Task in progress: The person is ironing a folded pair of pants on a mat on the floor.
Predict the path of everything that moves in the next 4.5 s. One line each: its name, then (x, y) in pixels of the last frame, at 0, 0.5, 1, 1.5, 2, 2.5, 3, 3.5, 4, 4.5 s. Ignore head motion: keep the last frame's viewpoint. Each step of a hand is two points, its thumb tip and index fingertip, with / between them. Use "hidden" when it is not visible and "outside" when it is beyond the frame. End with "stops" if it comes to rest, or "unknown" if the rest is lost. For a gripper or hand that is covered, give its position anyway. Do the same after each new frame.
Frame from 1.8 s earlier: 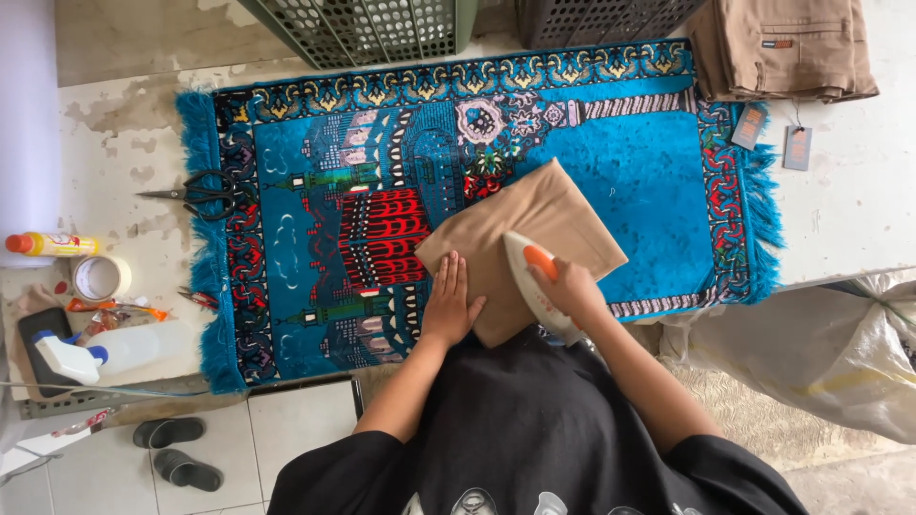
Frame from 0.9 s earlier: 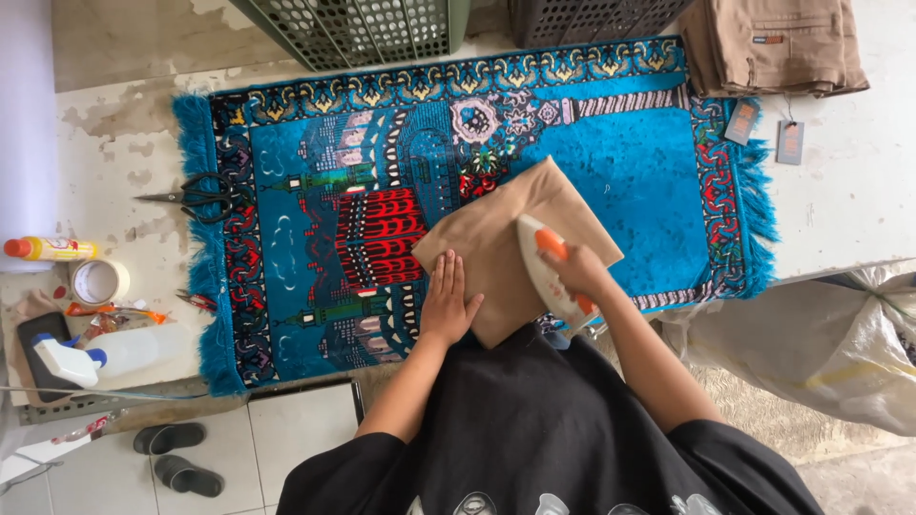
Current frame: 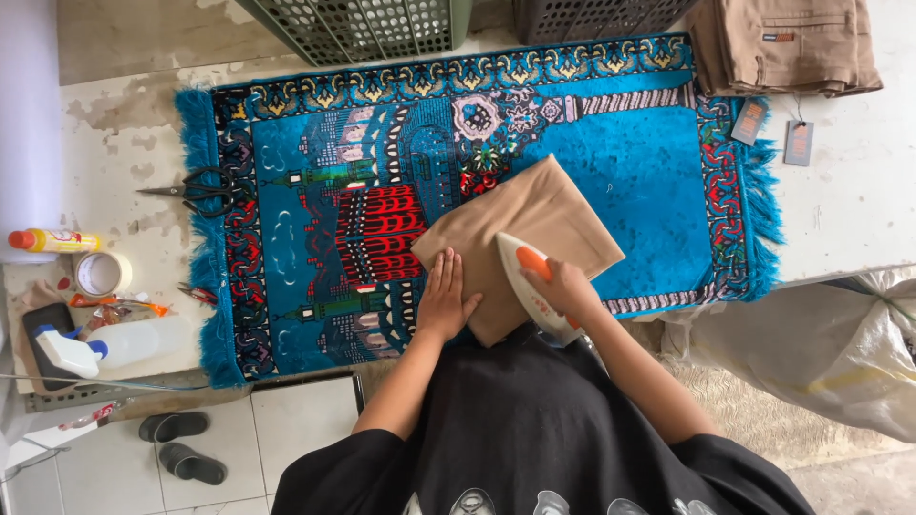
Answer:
white and orange iron: (537, 285) (533, 283) (549, 270) (611, 267) (692, 275) (725, 256) (720, 250) (723, 253) (709, 237) (533, 274)
folded tan pants: (517, 245) (517, 245) (517, 245) (517, 245) (519, 250) (525, 252) (522, 252) (472, 257) (459, 252) (453, 260)
left hand: (481, 296)/(458, 256) (482, 297)/(458, 256) (482, 295)/(459, 256) (482, 296)/(458, 256) (485, 295)/(459, 301) (493, 288)/(450, 290) (486, 286)/(471, 269) (389, 260)/(360, 240) (537, 321)/(536, 271) (500, 329)/(460, 295)
right hand: (532, 269)/(548, 277) (525, 271)/(541, 279) (539, 254)/(552, 265) (597, 257)/(620, 263) (715, 255)/(708, 275) (740, 265)/(724, 277) (731, 261)/(720, 274) (715, 261)/(721, 272) (701, 248)/(713, 254) (527, 281)/(544, 271)

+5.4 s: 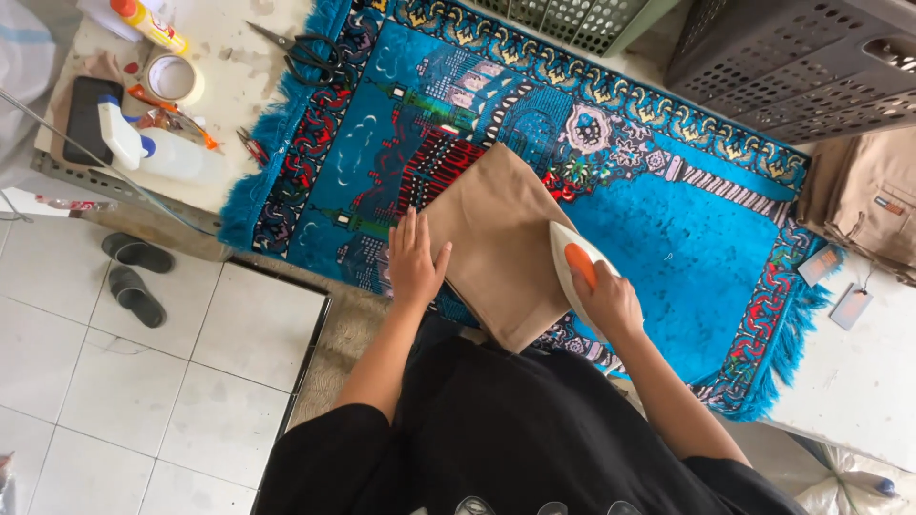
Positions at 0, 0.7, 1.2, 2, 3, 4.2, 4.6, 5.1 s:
white and orange iron: (584, 275) (557, 242) (582, 259) (585, 266) (595, 262) (572, 237) (560, 232) (530, 225)
right hand: (569, 273)/(591, 279) (545, 234)/(565, 243) (571, 249)/(588, 257) (573, 263)/(593, 269) (589, 239)/(599, 254) (572, 212)/(580, 222) (555, 211)/(566, 223) (527, 207)/(539, 223)

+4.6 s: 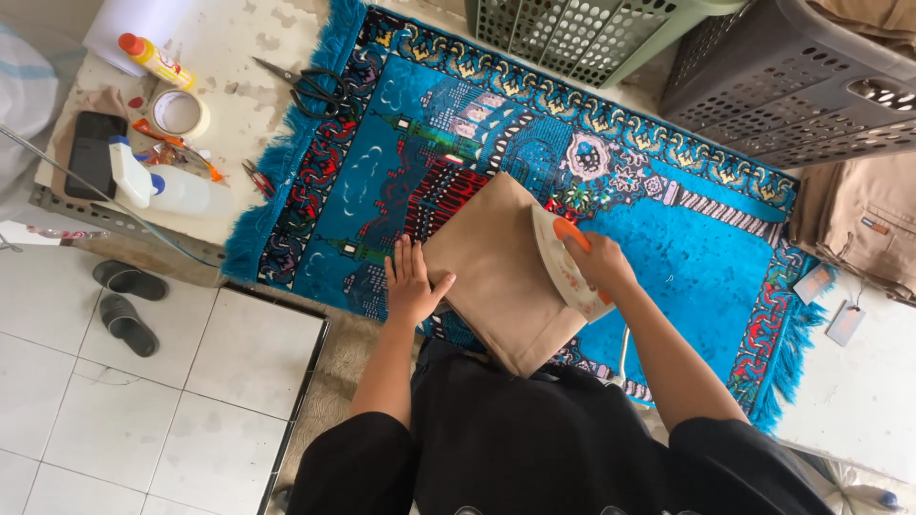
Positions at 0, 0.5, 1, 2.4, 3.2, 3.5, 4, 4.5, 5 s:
white and orange iron: (568, 260) (540, 255) (538, 250) (697, 340) (684, 370) (683, 374) (679, 373) (689, 358) (693, 354)
folded tan pants: (511, 272) (511, 272) (511, 272) (523, 278) (522, 301) (525, 304) (501, 275) (526, 253) (535, 261)
left hand: (453, 274)/(417, 243) (453, 273)/(417, 242) (453, 275)/(418, 243) (464, 248)/(438, 233) (466, 295)/(443, 294) (473, 255)/(479, 281) (457, 261)/(463, 260) (520, 317)/(525, 306) (473, 308)/(454, 297)
right hand: (564, 241)/(573, 251) (537, 238)/(547, 252) (531, 232)/(544, 249) (687, 350)/(690, 363) (670, 388)/(673, 390) (669, 390)/(672, 392) (666, 391)/(670, 393) (678, 378)/(676, 383) (680, 372)/(685, 376)

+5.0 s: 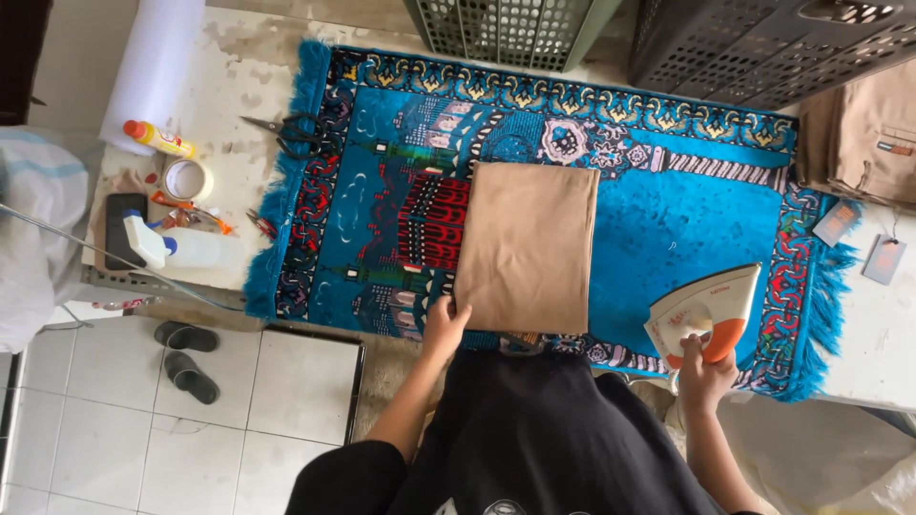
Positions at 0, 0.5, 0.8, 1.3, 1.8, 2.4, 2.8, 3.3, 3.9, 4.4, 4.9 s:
white and orange iron: (704, 315) (703, 334) (599, 320) (573, 317) (569, 308) (567, 303) (569, 315) (584, 329) (565, 345) stops
folded tan pants: (528, 249) (578, 238) stops
left hand: (475, 305)/(457, 299) (577, 369)/(570, 374) (544, 301)/(536, 266) (517, 280)/(514, 244) (503, 257)/(506, 223) (508, 257)/(493, 204) (507, 256)/(490, 197) (502, 255)/(495, 207) (470, 280)/(466, 244) (452, 293)/(447, 256) (451, 293)/(447, 257)
right hand: (694, 336)/(700, 339) (699, 343)/(701, 359) (608, 325)/(620, 315) (569, 310)/(592, 311) (563, 302)/(586, 308) (561, 298)/(583, 307) (561, 312)/(583, 324) (581, 324)/(601, 336) (553, 353)/(576, 358) (554, 351)/(577, 357) (557, 350)/(581, 353)

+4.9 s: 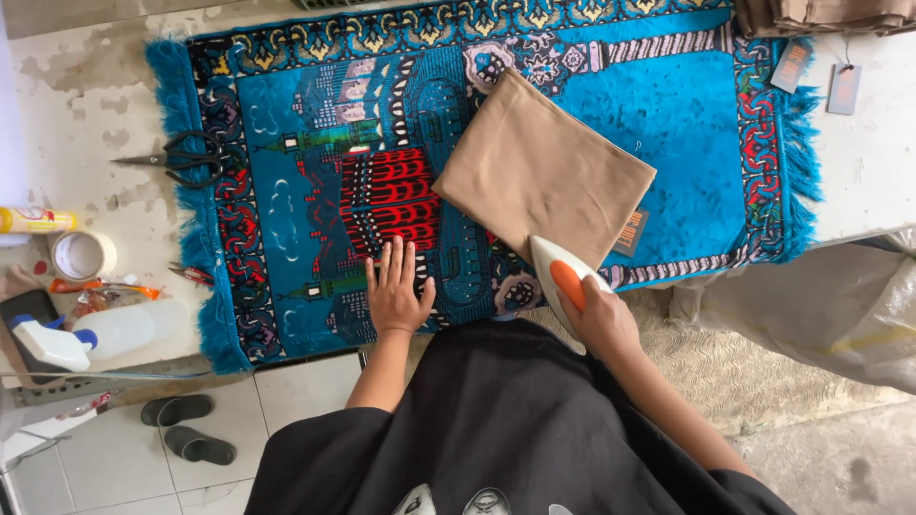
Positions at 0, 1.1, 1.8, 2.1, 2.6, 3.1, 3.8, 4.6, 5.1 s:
white and orange iron: (568, 286) (576, 289) (591, 288) (566, 268) (562, 266) (558, 272) (556, 273) (569, 293) (569, 297)
right hand: (558, 298)/(583, 292) (568, 292)/(592, 288) (586, 288)/(607, 283) (561, 267)/(583, 259) (557, 267)/(579, 260) (547, 273)/(573, 275) (545, 276)/(571, 278) (560, 294)/(586, 294) (558, 299)/(584, 298)

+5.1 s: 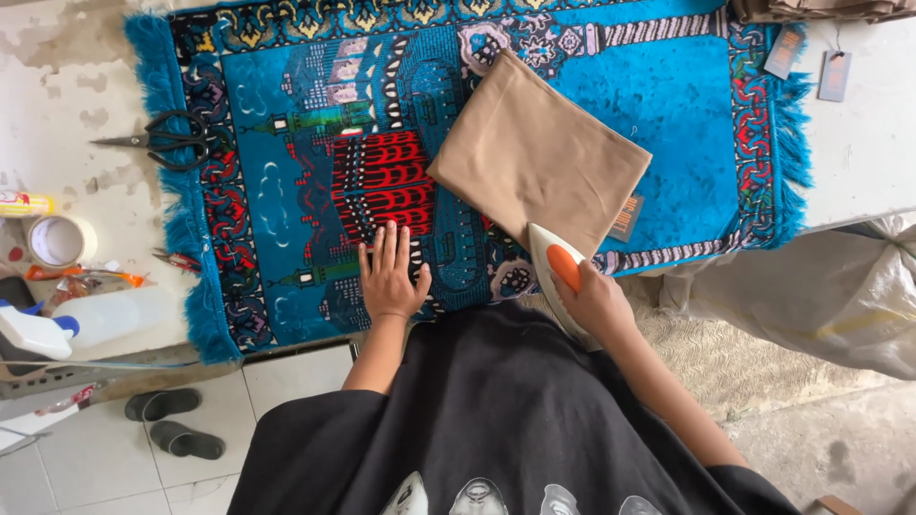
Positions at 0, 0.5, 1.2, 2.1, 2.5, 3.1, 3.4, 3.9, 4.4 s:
white and orange iron: (564, 279) (573, 282) (555, 259) (575, 268) (545, 242) (536, 230) (570, 261) (570, 194) (552, 223)
right hand: (552, 281)/(578, 281) (563, 282)/(587, 282) (542, 261)/(567, 262) (568, 266)/(593, 269) (540, 241)/(562, 245) (530, 222)/(551, 228) (565, 255)/(589, 263) (565, 184)/(594, 187) (546, 222)/(570, 217)

